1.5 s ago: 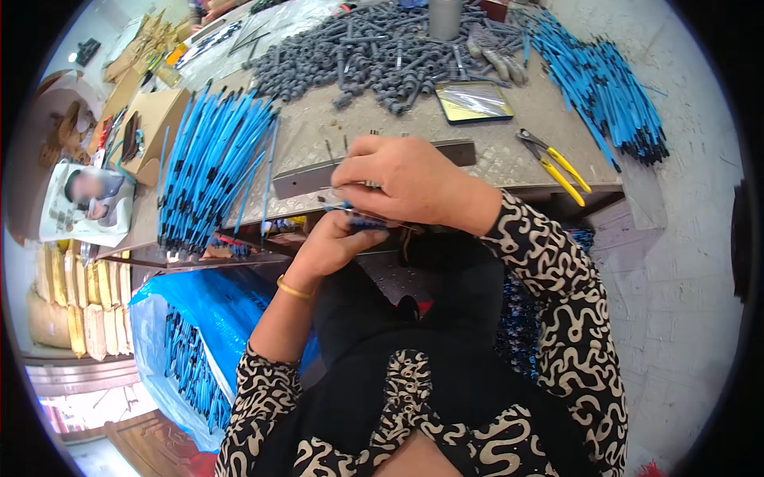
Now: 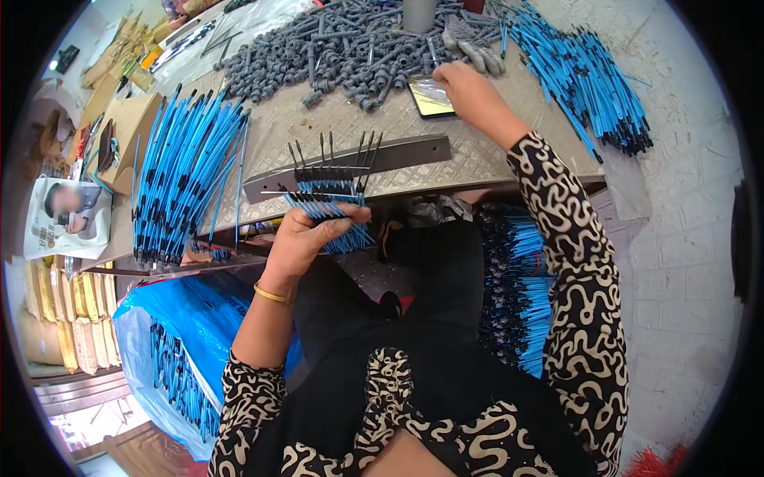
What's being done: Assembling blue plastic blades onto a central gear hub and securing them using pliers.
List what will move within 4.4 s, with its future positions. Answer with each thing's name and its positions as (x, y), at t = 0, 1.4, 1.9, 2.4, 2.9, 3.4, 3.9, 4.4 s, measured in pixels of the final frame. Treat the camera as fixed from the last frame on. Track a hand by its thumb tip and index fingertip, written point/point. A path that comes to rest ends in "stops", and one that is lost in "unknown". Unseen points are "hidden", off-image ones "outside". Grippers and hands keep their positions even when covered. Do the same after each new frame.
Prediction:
bundle of blue ribs with black tips: hidden (330, 198) (329, 198) (326, 196) (324, 194) (325, 193) (318, 193) (312, 194)
thin metal wire: (432, 54) (377, 139) (367, 134) (356, 133) (351, 133) (341, 134) (327, 135) (316, 140)
right hand: (437, 86)/(434, 80) (401, 139)/(394, 133) (389, 140)/(382, 135) (374, 136)/(369, 132) (368, 135)/(365, 133) (360, 135)/(354, 132) (342, 136)/(342, 134) (331, 140)/(330, 137)

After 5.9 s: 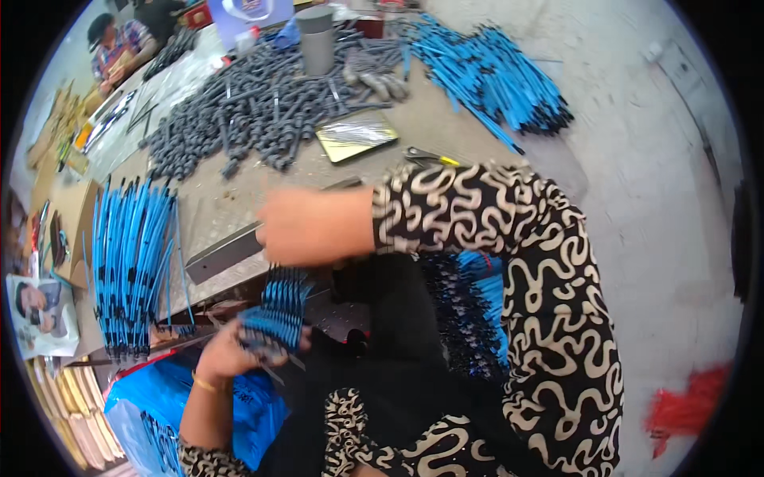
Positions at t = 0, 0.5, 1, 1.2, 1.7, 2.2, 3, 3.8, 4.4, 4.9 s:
bundle of blue ribs with black tips: (281, 308) (308, 388) (325, 347) (310, 349) (301, 323) (320, 323) (323, 330) (309, 329) (306, 331) (307, 336)
gray plastic gear hub: hidden hidden hidden hidden hidden hidden (244, 274) (250, 296) stops
left hand: (283, 353)/(294, 345) (293, 419)/(299, 409) (323, 340)/(316, 325) (301, 331)/(300, 314) (252, 311)/(244, 296) (232, 199)/(230, 189) (224, 269)/(233, 258) (239, 293)/(250, 279) (263, 311)/(258, 285) (262, 313)/(258, 289)
right hand: (295, 252)/(293, 242) (347, 385)/(335, 375) (311, 358)/(311, 340) (303, 349)/(301, 339) (289, 327)/(291, 326) (308, 324)/(309, 329) (307, 330)/(309, 333) (292, 332)/(297, 334) (290, 336)/(297, 336) (294, 339)/(299, 340)

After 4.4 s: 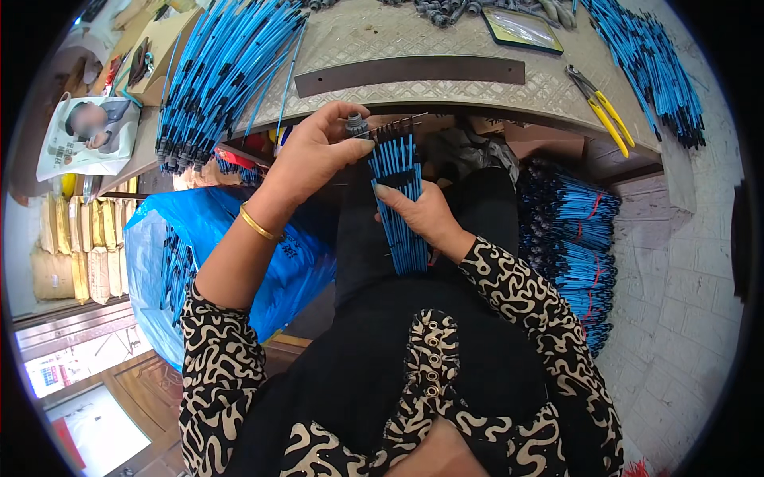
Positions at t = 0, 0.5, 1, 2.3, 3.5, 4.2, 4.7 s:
bundle of blue ribs with black tips: (401, 191) (402, 194) (401, 198) (393, 209) (399, 217) stops
gray plastic gear hub: (357, 125) (360, 127) (361, 133) (362, 142) (377, 143) (374, 150) (365, 151)
left hand: (365, 145)/(369, 118) (366, 144)/(370, 119) (360, 152)/(363, 123) (361, 156)/(368, 131) (387, 165)/(384, 138) (380, 172)/(385, 150) (379, 169)/(381, 155)
right hand: (379, 190)/(383, 197) (385, 192)/(385, 201) (388, 186)/(383, 202) (385, 195)/(369, 209) (386, 207)/(381, 199) (400, 185)/(376, 199) (385, 195)/(367, 197)

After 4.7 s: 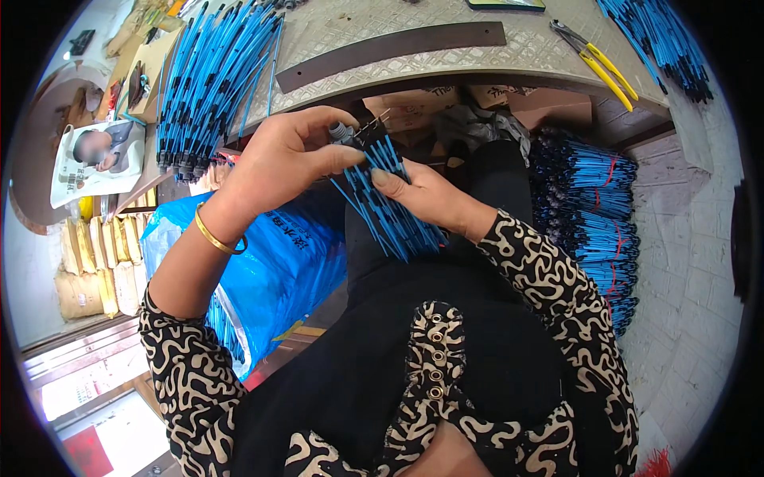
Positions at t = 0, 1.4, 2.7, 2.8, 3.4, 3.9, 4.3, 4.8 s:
bundle of blue ribs with black tips: (384, 194) (436, 190) (425, 184) (426, 182) (421, 185) (399, 198) (373, 215) (374, 211)
gray plastic gear hub: (341, 134) (419, 117) (389, 115) (388, 114) (383, 114) (343, 146) (295, 179) (350, 166)
left hand: (356, 149)/(359, 136) (431, 136)/(433, 118) (411, 121)/(413, 120) (408, 119)/(412, 118) (399, 117)/(411, 117) (371, 142)/(368, 143) (330, 169)/(320, 168) (382, 171)/(364, 163)
right hand: (372, 175)/(361, 180) (433, 169)/(437, 162) (424, 172)/(429, 159) (430, 169)/(433, 154) (423, 167)/(428, 163) (432, 160)/(426, 147) (406, 187)/(402, 197) (372, 156)/(380, 148)

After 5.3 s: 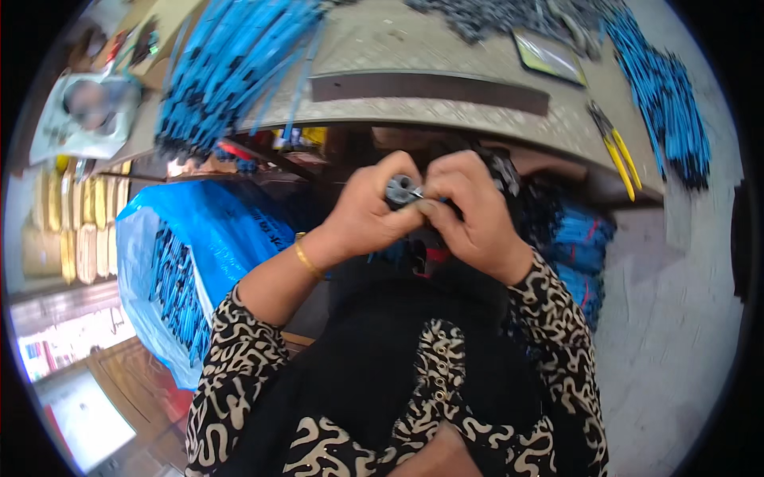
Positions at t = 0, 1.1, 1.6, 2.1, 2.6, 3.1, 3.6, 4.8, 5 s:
bundle of blue ribs with black tips: (388, 253) (406, 237) (401, 247) (405, 254) (399, 254) (404, 254) (412, 246) (416, 255) (418, 253)
gray plastic gear hub: (400, 190) (416, 173) (406, 187) (407, 205) (404, 206) (403, 203) (413, 194) (416, 208) (411, 205)
yellow-handled pliers: (614, 143) (617, 151) (482, 197) (493, 226) (468, 252) (463, 266) (468, 255) (484, 251) (484, 245)
left hand: (429, 209)/(412, 189) (434, 188)/(427, 176) (425, 205)/(418, 192) (430, 237)/(418, 207) (429, 260)/(430, 210) (433, 244)/(431, 205) (437, 240)/(438, 200) (443, 251)/(451, 222) (441, 242)/(441, 220)
right hand: (427, 202)/(435, 192) (593, 173)/(596, 171) (524, 221)/(512, 193) (517, 252)/(514, 250) (482, 290)/(462, 261) (492, 309)/(446, 282) (490, 305)/(454, 281) (500, 271)/(492, 277) (494, 272)/(488, 273)

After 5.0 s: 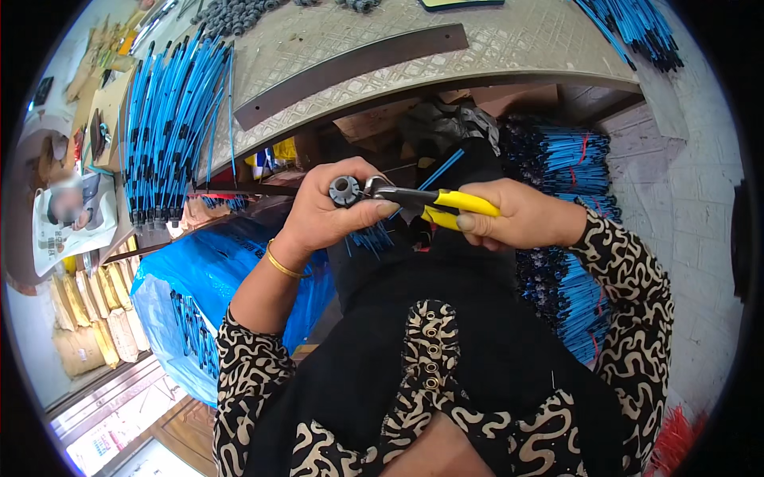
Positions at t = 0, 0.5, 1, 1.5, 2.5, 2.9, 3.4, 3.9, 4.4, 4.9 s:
bundle of blue ribs with black tips: (370, 234) (358, 220) (351, 220) (354, 223) (377, 224) (380, 225) (366, 226) (363, 227) (361, 234) (366, 245)
gray plastic gear hub: (345, 191) (325, 165) (305, 172) (313, 174) (322, 179) (350, 173) (345, 171) (344, 169) (345, 180) (362, 195)
yellow-handled pliers: (430, 202) (400, 162) (406, 186) (402, 190) (406, 219) (435, 213) (427, 187) (423, 186) (426, 231) (436, 244)
left hand: (387, 215)/(383, 193) (378, 181)/(367, 147) (355, 196)/(350, 149) (354, 197)/(357, 171) (360, 223)/(363, 182) (387, 223)/(386, 184) (389, 220)/(387, 180) (385, 209)/(384, 171) (379, 227)/(381, 189) (389, 246)/(400, 194)
right hand: (455, 225)/(457, 228) (445, 189)/(458, 169) (434, 219)/(425, 210) (432, 221)/(423, 210) (448, 250)/(425, 265) (464, 243)/(437, 212) (462, 244)/(434, 227) (457, 245)/(437, 215) (454, 263)/(424, 246) (457, 250)/(448, 274)

